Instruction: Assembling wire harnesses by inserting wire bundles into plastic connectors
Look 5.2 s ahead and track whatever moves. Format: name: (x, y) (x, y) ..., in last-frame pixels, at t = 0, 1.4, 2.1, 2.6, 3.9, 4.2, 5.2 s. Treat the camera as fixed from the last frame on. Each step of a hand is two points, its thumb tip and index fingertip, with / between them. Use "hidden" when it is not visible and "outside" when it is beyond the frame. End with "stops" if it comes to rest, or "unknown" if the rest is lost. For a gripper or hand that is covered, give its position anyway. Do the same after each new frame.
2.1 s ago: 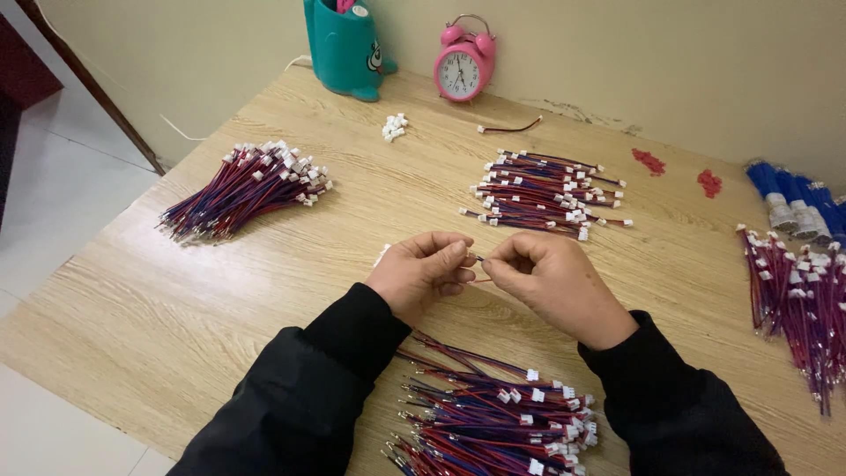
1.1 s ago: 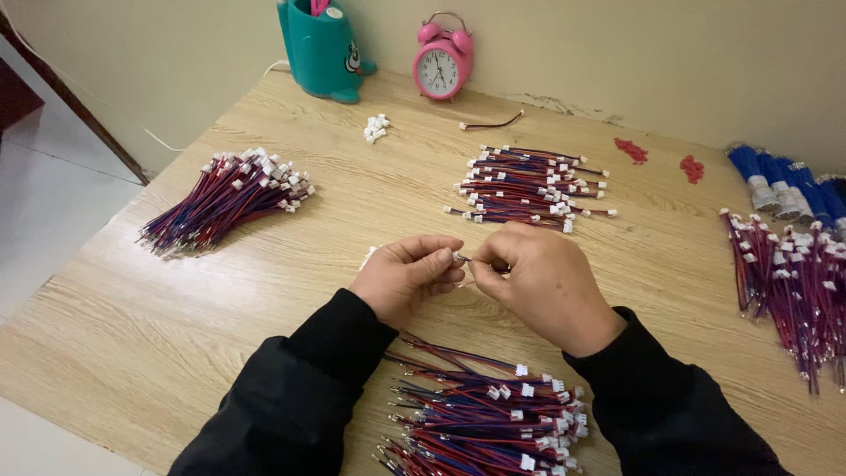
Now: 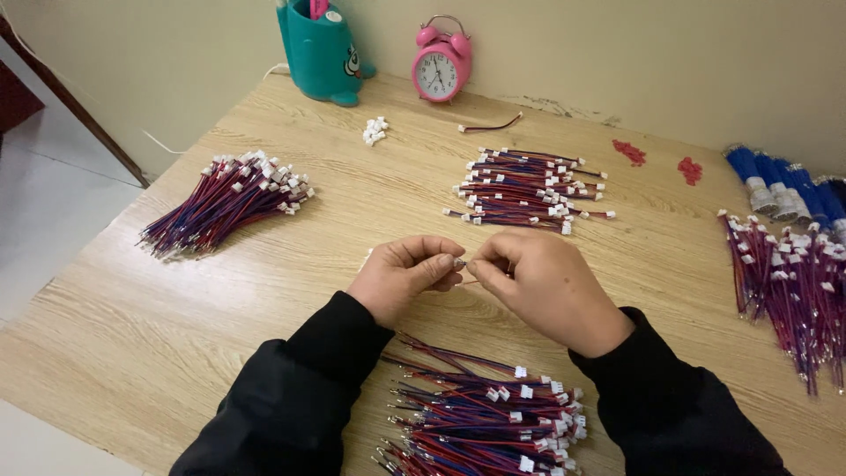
right hand: (474, 266)/(480, 272) (477, 269)/(476, 266) (475, 260)/(471, 261) (475, 258)/(479, 264) (480, 261)/(480, 265) (473, 259)/(473, 260) (472, 254)/(467, 250)

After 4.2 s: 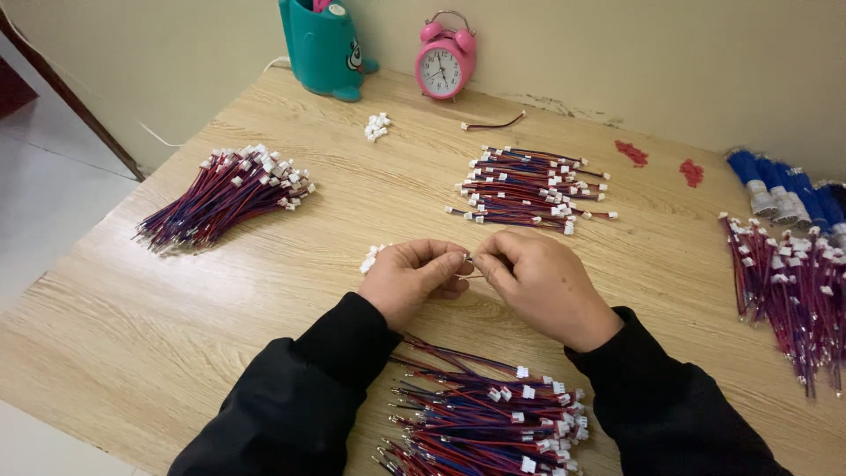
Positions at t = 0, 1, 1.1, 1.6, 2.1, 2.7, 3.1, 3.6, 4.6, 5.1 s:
red and blue wire pair with white plug: (473, 267) (476, 257) (474, 257) (472, 259) (475, 252) (485, 260) (475, 253) (473, 251) (472, 252) (491, 245)
small white plastic connector: (465, 257) (458, 250) (459, 250) (463, 253) (460, 247) (446, 245) (455, 249) (454, 247) (459, 249) (456, 238)
left hand: (461, 257)/(465, 254) (452, 249)/(460, 251) (453, 249)/(461, 250) (461, 254)/(468, 251) (454, 247)/(460, 246) (443, 240)/(447, 233) (448, 246)/(452, 236) (449, 246)/(452, 233) (452, 249)/(455, 239) (461, 240)/(460, 225)
right hand: (476, 258)/(477, 259) (477, 253)/(472, 249) (475, 254)/(470, 250) (473, 253)/(472, 256) (470, 247)/(465, 243) (457, 267)/(455, 272) (470, 255)/(480, 266) (476, 255)/(482, 263) (470, 248)/(476, 259) (510, 257)/(510, 246)

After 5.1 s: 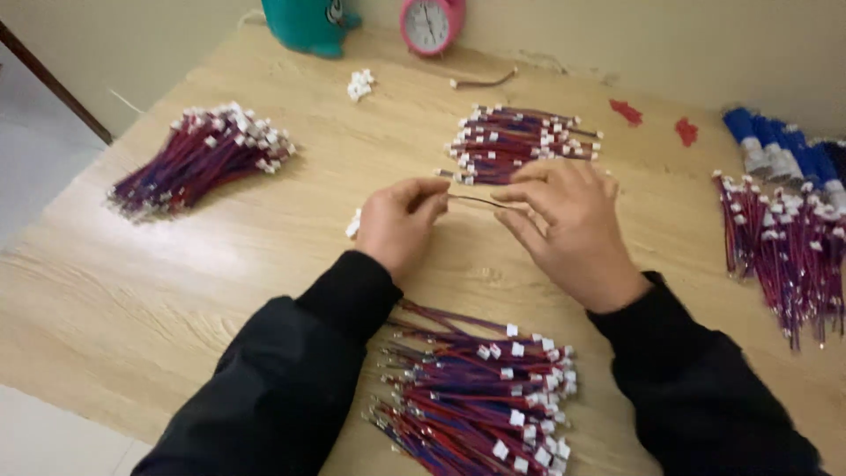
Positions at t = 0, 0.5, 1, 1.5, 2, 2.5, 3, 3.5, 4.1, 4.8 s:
red and blue wire pair with white plug: (481, 201) (487, 222) (512, 200) stops
small white plastic connector: (446, 197) (446, 242) (454, 221) (461, 201) (468, 181) stops
red and blue wire pair with white plug: (455, 317) (475, 311) (560, 231) (512, 229) (508, 256) (485, 242) (461, 224) (452, 229) (448, 228) (449, 236)
left hand: (450, 199)/(449, 184) (456, 252)/(468, 229) (474, 191)/(481, 192) (483, 205)/(493, 182) (490, 256)/(495, 252) (437, 246)/(438, 242) (426, 222)/(435, 225) (436, 231)/(438, 232) (436, 227)/(435, 224) (349, 220)/(350, 209)
right hand: (501, 212)/(501, 200) (508, 320)/(523, 311) (599, 253)/(596, 227) (553, 238)/(540, 190) (527, 265)/(507, 214) (523, 271)/(518, 220) (466, 223)/(465, 231) (461, 226)/(459, 232) (452, 226)/(442, 226) (458, 237)/(455, 241)

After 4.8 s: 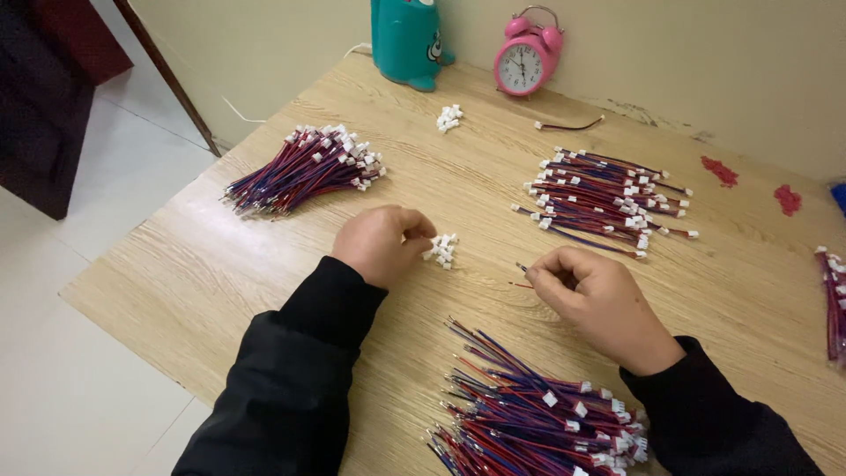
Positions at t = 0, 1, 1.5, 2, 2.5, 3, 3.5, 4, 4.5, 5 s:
left hand: (427, 244)/(429, 234) (467, 237)/(461, 232) (506, 264)/(511, 254) (517, 271)/(518, 264) (508, 262)/(512, 242) (512, 270)/(515, 243) (513, 269)/(517, 247) (511, 267)/(511, 245) (514, 268)/(514, 246) (519, 275)/(520, 268)

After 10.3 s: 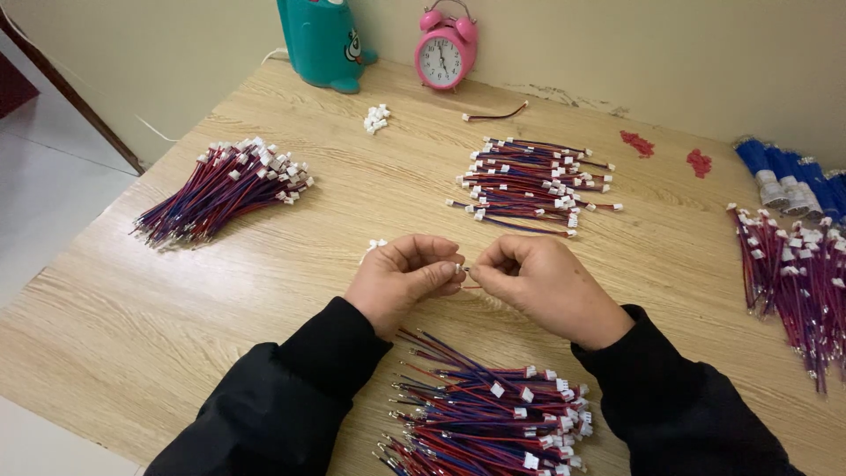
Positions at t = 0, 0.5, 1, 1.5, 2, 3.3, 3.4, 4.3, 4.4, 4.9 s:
red and blue wire pair with white plug: (471, 278) (471, 278) (470, 278) (466, 280) (466, 273) (469, 271) (470, 270) (475, 256) (471, 255) (467, 257)
right hand: (475, 275)/(477, 274) (478, 271)/(478, 275) (473, 276)/(478, 277) (470, 275)/(474, 275) (472, 270)/(472, 269) (475, 267)/(473, 272) (472, 263)/(472, 268) (467, 258)/(464, 252) (467, 253)/(464, 254) (471, 252)/(472, 263)

